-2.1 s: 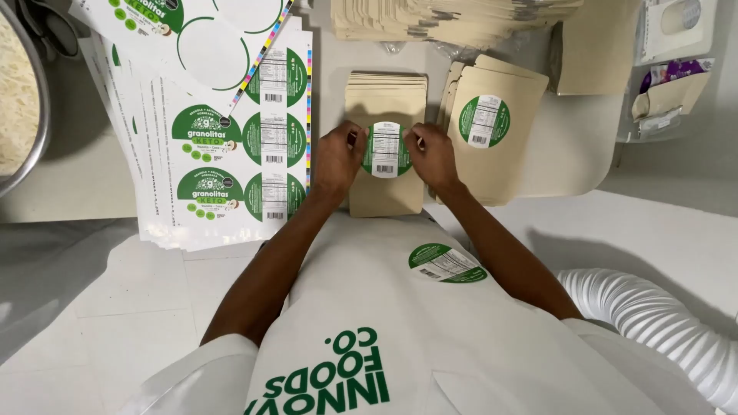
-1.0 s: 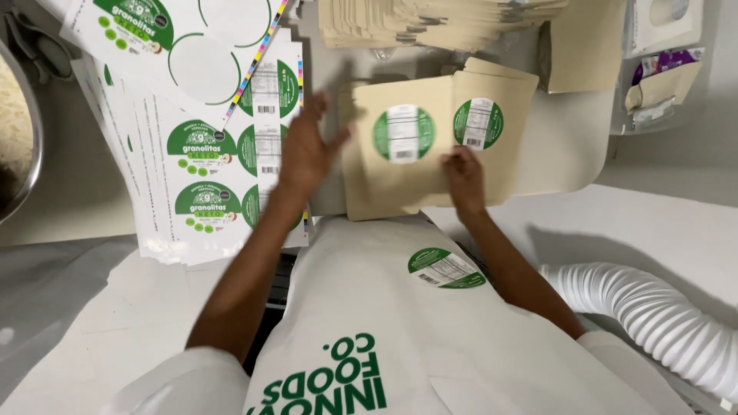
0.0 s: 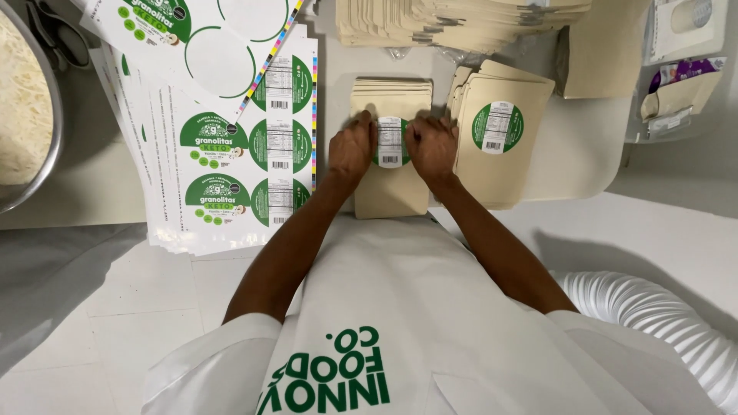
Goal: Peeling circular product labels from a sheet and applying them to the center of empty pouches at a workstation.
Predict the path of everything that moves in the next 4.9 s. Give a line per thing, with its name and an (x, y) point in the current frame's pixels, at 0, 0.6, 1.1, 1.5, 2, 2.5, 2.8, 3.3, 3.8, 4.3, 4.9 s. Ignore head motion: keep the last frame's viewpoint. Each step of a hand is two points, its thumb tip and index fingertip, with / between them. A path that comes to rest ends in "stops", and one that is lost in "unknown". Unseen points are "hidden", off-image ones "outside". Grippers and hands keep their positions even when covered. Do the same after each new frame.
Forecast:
round green nutrition label: (390, 142) (389, 134) (469, 113) (497, 119) stops
round green nutrition label: (279, 201) (279, 201) (279, 201) (279, 201) (297, 216) (339, 182) (313, 172) (442, 271) stops
round green nutrition label: (280, 145) (280, 145) (280, 145) (280, 145) (266, 149) (325, 127) (328, 107) (346, 119) (357, 113) (370, 254) (370, 254)
round green nutrition label: (281, 83) (281, 83) (281, 83) (281, 83) (264, 89) (288, 95) (292, 89) (297, 87) (311, 82) (340, 80) (329, 91)
kraft paper pouch: (391, 153) (391, 153) (471, 126) (495, 139) stops
white sheet of green labels: (202, 38) (202, 38) (199, 24) (178, 19) (169, 65) stops
white sheet of green labels: (246, 146) (246, 146) (246, 146) (246, 146) (251, 153) (286, 154) (290, 150) (300, 150) (308, 152) (328, 149) (315, 160)
left hand: (374, 126)/(370, 124) (359, 113)/(364, 98) (286, 55)/(240, 16) (291, 72)/(236, 38) (308, 126)/(293, 113) (351, 207)/(350, 195) (284, 182)/(291, 181) (386, 245)/(381, 210) (325, 162)/(325, 154) (327, 281)/(328, 247) (321, 121)/(326, 101)
right hand: (408, 123)/(415, 137) (371, 174)/(365, 148) (506, 141)/(509, 135) (538, 136)/(547, 127) (346, 192)/(345, 193) (357, 199)/(356, 195) (376, 195)/(370, 184) (362, 153)/(360, 143) (363, 171)/(355, 162) (361, 121)/(358, 109) (347, 138)/(347, 128)

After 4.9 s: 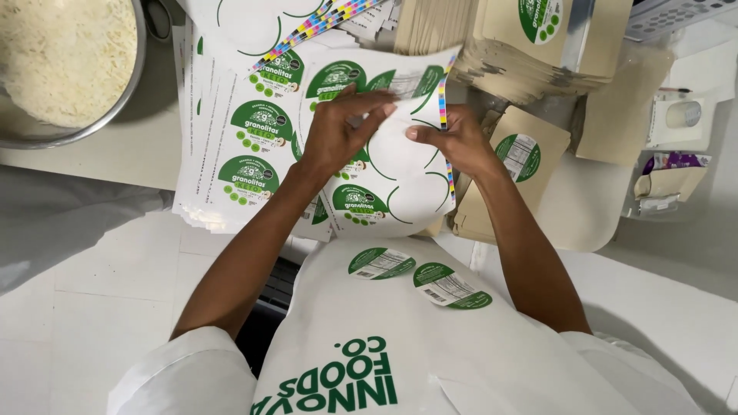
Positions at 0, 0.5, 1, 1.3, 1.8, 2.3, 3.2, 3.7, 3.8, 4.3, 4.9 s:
round green nutrition label: (452, 286) (452, 286) (452, 286) (452, 286) (452, 286) (452, 286) (452, 286) (452, 286) (452, 286) (452, 286) (482, 266)
round green nutrition label: (382, 264) (382, 264) (382, 264) (382, 264) (382, 264) (382, 264) (407, 184) (419, 163) (418, 163) (419, 162) (533, 157)
round green nutrition label: (409, 84) (174, 57) (349, 136) (414, 181) (422, 164) (421, 162) (521, 159) (521, 159) (521, 159) (521, 159) hidden
kraft paper pouch: hidden hidden hidden hidden hidden hidden (426, 168) (426, 168) (426, 168) (423, 174) (528, 172)
white sheet of green labels: (375, 144) (315, 29) (294, 26) stops
left hand: (390, 111)/(397, 96) (143, 97)/(162, 94) (348, 160)/(350, 151) (391, 164)/(383, 166) (403, 149)/(398, 146) (400, 138)/(410, 126) (398, 160)/(393, 159) (409, 144)/(404, 148) (404, 146)/(399, 144) (402, 127)/(401, 121) (471, 237)/(471, 238)
right hand: (407, 132)/(405, 125) (375, 43)/(386, 56) (369, 111)/(362, 136) (430, 165)/(424, 178) (441, 150)/(444, 161) (417, 197)/(403, 178) (475, 171)/(447, 186) (444, 146)/(446, 158) (443, 144)/(449, 151) (419, 202)/(432, 169) (539, 181)/(562, 178)

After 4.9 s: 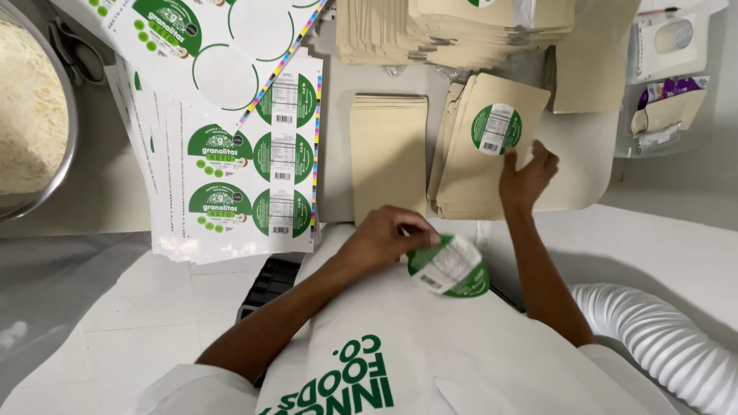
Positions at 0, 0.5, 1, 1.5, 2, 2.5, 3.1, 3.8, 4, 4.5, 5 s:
round green nutrition label: (447, 265) (391, 158) (388, 158) (390, 156) (496, 135) stops
round green nutrition label: (281, 212) (281, 212) (281, 212) (281, 212) (281, 212) (270, 230) (333, 198) (422, 320) (427, 298) stops
round green nutrition label: (283, 157) (283, 157) (283, 157) (283, 157) (283, 157) (279, 158) (328, 132) (345, 126) (342, 128) (319, 127) (355, 259)
round green nutrition label: (286, 99) (286, 99) (286, 99) (286, 99) (286, 99) (286, 106) (304, 87) (310, 84) (306, 88) (316, 74) (331, 82)
kraft paper pouch: (389, 161) (389, 161) (389, 161) (391, 170) (490, 153) stops
white sheet of green labels: (216, 44) (216, 44) (216, 44) (216, 44) (189, 29) (197, 67) stops
white sheet of green labels: (249, 156) (249, 156) (249, 156) (249, 156) (249, 156) (250, 161) (291, 156) (305, 153) (298, 157) (309, 155) (314, 156)
left hand: (434, 235)/(436, 235) (370, 143)/(368, 149) (359, 134)/(363, 113) (362, 126)/(362, 114) (248, 68)/(226, 30) (311, 170)/(303, 146) (355, 216)/(349, 200) (424, 343)/(438, 329) (362, 217)/(348, 186) (262, 170)/(269, 163) (306, 229)/(295, 186)
right hand: (513, 151)/(536, 144) (414, 136)/(417, 152) (396, 146)/(401, 124) (423, 176)/(425, 175) (524, 164)/(536, 156) (387, 171)/(384, 165) (353, 209)/(347, 202) (371, 170)/(373, 161) (349, 175)/(345, 156) (361, 183)/(358, 170) (346, 156)/(342, 134)

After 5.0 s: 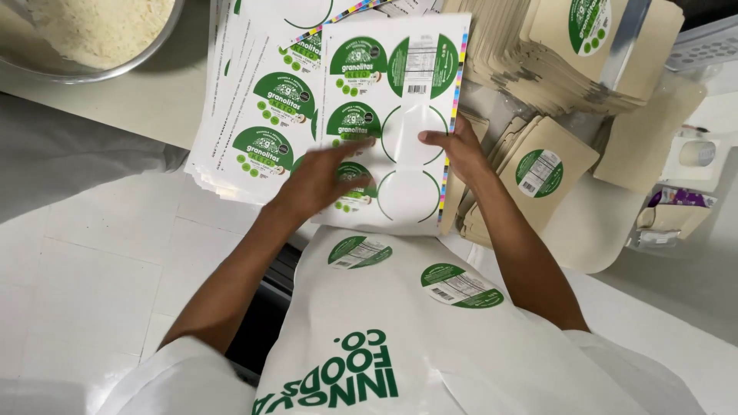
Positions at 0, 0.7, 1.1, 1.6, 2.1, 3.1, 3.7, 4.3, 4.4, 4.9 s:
round green nutrition label: (360, 252) (360, 252) (360, 252) (360, 252) (360, 252) (360, 252) (360, 252) (390, 182) (421, 179) (426, 163)
round green nutrition label: (422, 67) (430, 72) outside (276, 47) (435, 162) (446, 154) (456, 150) (556, 171) stops
kraft paper pouch: (463, 153) (463, 153) (463, 153) (463, 153) (463, 153) (463, 153) (465, 157) (551, 182) stops
white sheet of green labels: (385, 127) (394, 130) (400, 55) outside outside stops
left hand: (370, 185)/(373, 142) (419, 96)/(428, 79) outside (239, 66)/(241, 58) (432, 146)/(408, 140) (424, 125)/(434, 115) (452, 99)/(441, 98) (408, 160)/(404, 156) (432, 150)/(427, 144) (427, 134)/(422, 134)
right hand: (419, 136)/(422, 115) (428, 110)/(430, 104) (461, 43)/(474, 22) (402, 22)/(403, 22) (458, 148)/(447, 160) (424, 175)/(424, 157) (478, 180)/(477, 185) (493, 172)/(472, 182) (487, 155)/(459, 171) (462, 141)/(470, 147)

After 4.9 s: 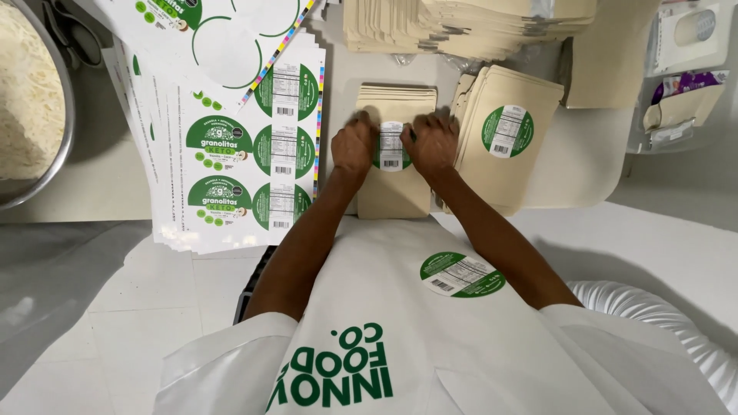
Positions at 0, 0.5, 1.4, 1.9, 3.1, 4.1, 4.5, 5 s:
round green nutrition label: (461, 274) (461, 274) (407, 161) (393, 147) (488, 137) stops
round green nutrition label: (391, 146) (393, 144) (514, 120) (514, 120) hidden hidden hidden hidden
round green nutrition label: (281, 205) (281, 205) (281, 205) (281, 205) (283, 207) (312, 173) (421, 294) (419, 279)
round green nutrition label: (284, 150) (284, 150) (284, 150) (284, 150) (270, 144) (338, 103) (355, 110) (356, 117)
round green nutrition label: (287, 90) (287, 90) (287, 90) (287, 90) (286, 85) (308, 57) (321, 59) (335, 70)
kraft paper pouch: (394, 157) (395, 158) (529, 129) stops
white sheet of green labels: (249, 148) (249, 148) (249, 148) (249, 148) (250, 141) (303, 127) (314, 129) (318, 141)
left hand: (371, 128)/(366, 129) (370, 109)/(367, 101) (388, 143)/(389, 149) (370, 139)/(368, 138) (313, 144)/(303, 126) (284, 176)/(291, 177) (397, 306)/(414, 288) (350, 164)/(350, 155)
right hand: (406, 125)/(417, 128) (409, 166)/(434, 124) (426, 140)/(425, 155) (410, 130)/(422, 135) (449, 150)/(449, 142) (377, 192)/(373, 190) (365, 147)/(365, 137) (352, 164)/(346, 153)

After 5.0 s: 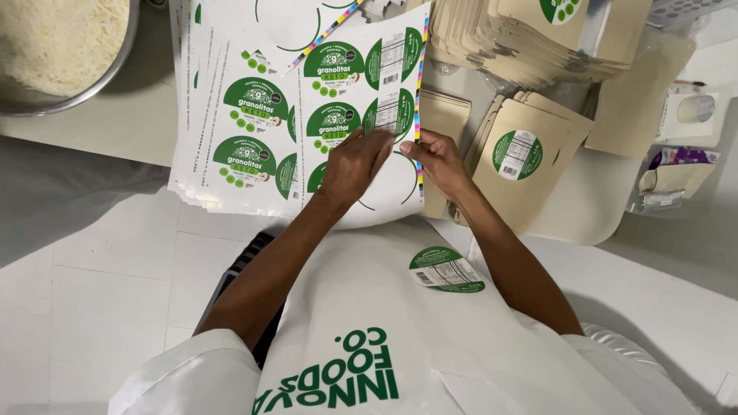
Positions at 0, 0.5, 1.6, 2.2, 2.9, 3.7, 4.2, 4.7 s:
round green nutrition label: (389, 115) (367, 254) (363, 243) (363, 243) (363, 243) (363, 243) (369, 242) (376, 226)
round green nutrition label: (393, 58) (392, 54) outside (251, 27) (428, 151) (430, 136) (531, 142) (538, 146)
kraft paper pouch: (444, 124) (444, 124) (444, 124) (444, 124) (444, 124) (444, 124) (537, 150) (536, 160)
white sheet of green labels: (361, 121) (367, 115) (381, 70) (305, 4) stops
left hand: (395, 144)/(395, 136) (359, 279)/(363, 267) outside (216, 53)/(209, 36) (418, 130)/(406, 137) (402, 103)/(409, 90) (398, 207)/(385, 209) (399, 184)/(401, 183)
right hand: (397, 144)/(393, 133) (437, 98)/(431, 104) (422, 61)/(423, 49) outside/(386, 0) (450, 141)/(450, 159) (412, 178)/(407, 153) (551, 169)/(559, 167) (464, 158)/(454, 170)

